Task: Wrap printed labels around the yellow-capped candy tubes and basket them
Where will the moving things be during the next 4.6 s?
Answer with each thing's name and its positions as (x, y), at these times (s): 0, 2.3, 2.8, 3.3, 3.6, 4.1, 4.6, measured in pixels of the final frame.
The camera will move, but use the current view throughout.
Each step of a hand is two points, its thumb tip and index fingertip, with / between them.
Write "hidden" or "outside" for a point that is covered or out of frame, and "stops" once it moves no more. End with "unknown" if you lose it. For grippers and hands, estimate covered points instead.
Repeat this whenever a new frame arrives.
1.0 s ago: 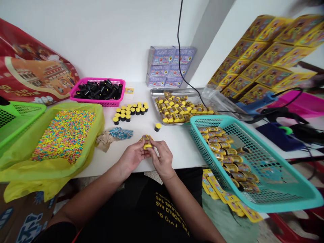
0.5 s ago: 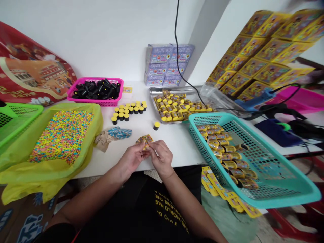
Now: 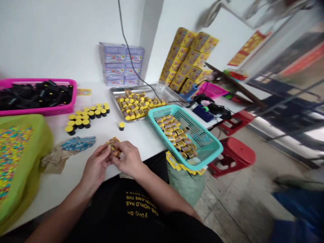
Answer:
yellow-capped candy tube: (114, 146) (179, 148) (181, 150) hidden hidden hidden hidden
right hand: (111, 157)/(112, 146) (178, 153)/(180, 151) (188, 152)/(179, 150) (185, 146)/(181, 144) (151, 162)/(149, 161) (122, 143)/(125, 146) (109, 138)/(113, 137)

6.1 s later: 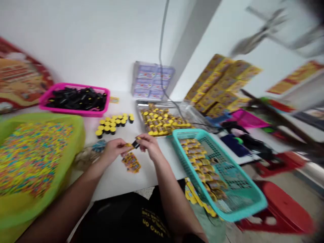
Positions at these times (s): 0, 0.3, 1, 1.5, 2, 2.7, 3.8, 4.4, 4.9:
yellow-capped candy tube: (136, 143) (134, 145) (130, 146) (128, 148) (129, 145) (126, 147) stops
printed yellow label: (129, 146) (126, 147) (125, 149) (123, 152) (126, 148) (122, 144) stops
left hand: (131, 148)/(126, 151) (131, 149)/(127, 149) (129, 147)/(127, 150) (127, 146)/(124, 147) (124, 144)/(123, 146) (123, 141)/(123, 144) stops
right hand: (136, 141)/(136, 140) (134, 141)/(134, 141) (127, 143)/(133, 144) (126, 145)/(126, 147) (124, 150)/(124, 142) (123, 151)/(124, 142) (128, 149)/(125, 144) stops

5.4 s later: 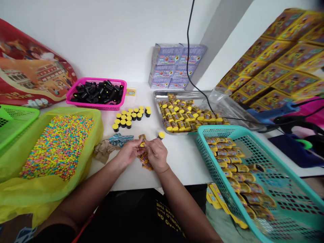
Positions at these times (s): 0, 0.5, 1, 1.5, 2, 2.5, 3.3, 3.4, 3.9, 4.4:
yellow-capped candy tube: (143, 142) (153, 147) hidden hidden hidden hidden hidden hidden hidden hidden
yellow-capped candy tube: (148, 113) (148, 113) (148, 113) (148, 113) (148, 113) (148, 113) (148, 114) (148, 114) (154, 121) (154, 151)
printed yellow label: (143, 140) (153, 147) hidden hidden hidden hidden hidden hidden hidden hidden
left hand: (145, 138)/(144, 141) (149, 143)/(148, 142) (145, 145)/(142, 148) (146, 149)/(143, 150) (146, 147)/(145, 149) (148, 147)/(142, 152) (151, 149)/(147, 152) (151, 150)/(147, 154) (149, 147)/(145, 148) (149, 145)/(146, 148)
right hand: (148, 145)/(143, 143) (151, 153)/(153, 145) unknown

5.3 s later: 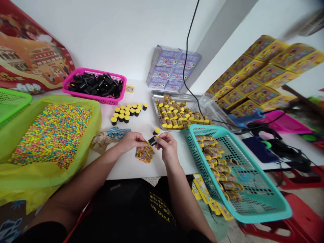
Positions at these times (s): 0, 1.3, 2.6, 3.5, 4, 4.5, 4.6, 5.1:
yellow-capped candy tube: (153, 140) (151, 141) (151, 143) (151, 140) (145, 140) (143, 136) stops
printed yellow label: (148, 144) (145, 146) (146, 147) (144, 137) (141, 136) (142, 133) stops
left hand: (149, 145)/(145, 144) (150, 148)/(147, 147) (148, 142)/(148, 142) (144, 131)/(147, 134) unknown
right hand: (155, 137)/(161, 138) (152, 139)/(157, 140) (147, 143)/(150, 142) (141, 139)/(149, 136) (138, 142)/(144, 132) (144, 141)/(143, 134) stops

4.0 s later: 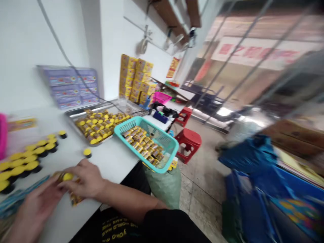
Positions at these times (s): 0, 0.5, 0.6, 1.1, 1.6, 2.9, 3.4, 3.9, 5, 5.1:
yellow-capped candy tube: (67, 179) (63, 176) (63, 176) (64, 175) (65, 180) (67, 178) (68, 176) (69, 178) (136, 135) (134, 136)
printed yellow label: (61, 178) (60, 173) (61, 173) (63, 173) (64, 175) (65, 175) (67, 173) (67, 176) (136, 135) (134, 136)
right hand: (58, 189)/(64, 170) (67, 181)/(62, 175) (67, 181)/(60, 176) (69, 180)/(63, 174) (70, 181)/(65, 178) (72, 180)/(67, 180) (73, 178)/(68, 174) (74, 176)/(70, 177) (138, 140)/(135, 136) (138, 139)/(134, 136)

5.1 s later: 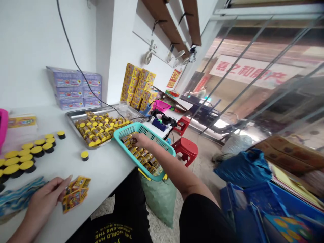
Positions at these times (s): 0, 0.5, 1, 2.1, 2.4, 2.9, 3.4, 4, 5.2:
yellow-capped candy tube: hidden hidden hidden hidden hidden hidden hidden (37, 164) (54, 181)
printed yellow label: hidden hidden hidden hidden hidden (65, 196) (54, 180) (32, 183) (50, 190)
left hand: (75, 176)/(65, 193) (75, 177)/(67, 189) (68, 179)/(63, 187) (2, 214)/(4, 207) (53, 198)/(45, 200) (70, 194)/(56, 203) (55, 179)/(56, 186) (38, 181)/(23, 196) (57, 189)/(48, 196)
right hand: (137, 143)/(133, 140) (135, 140)/(133, 134) (138, 142)/(134, 138) (90, 176)/(94, 179) (93, 173)/(94, 175) (86, 179)/(89, 181) (55, 178)/(60, 175) (32, 164)/(40, 158) (48, 177)/(58, 171)

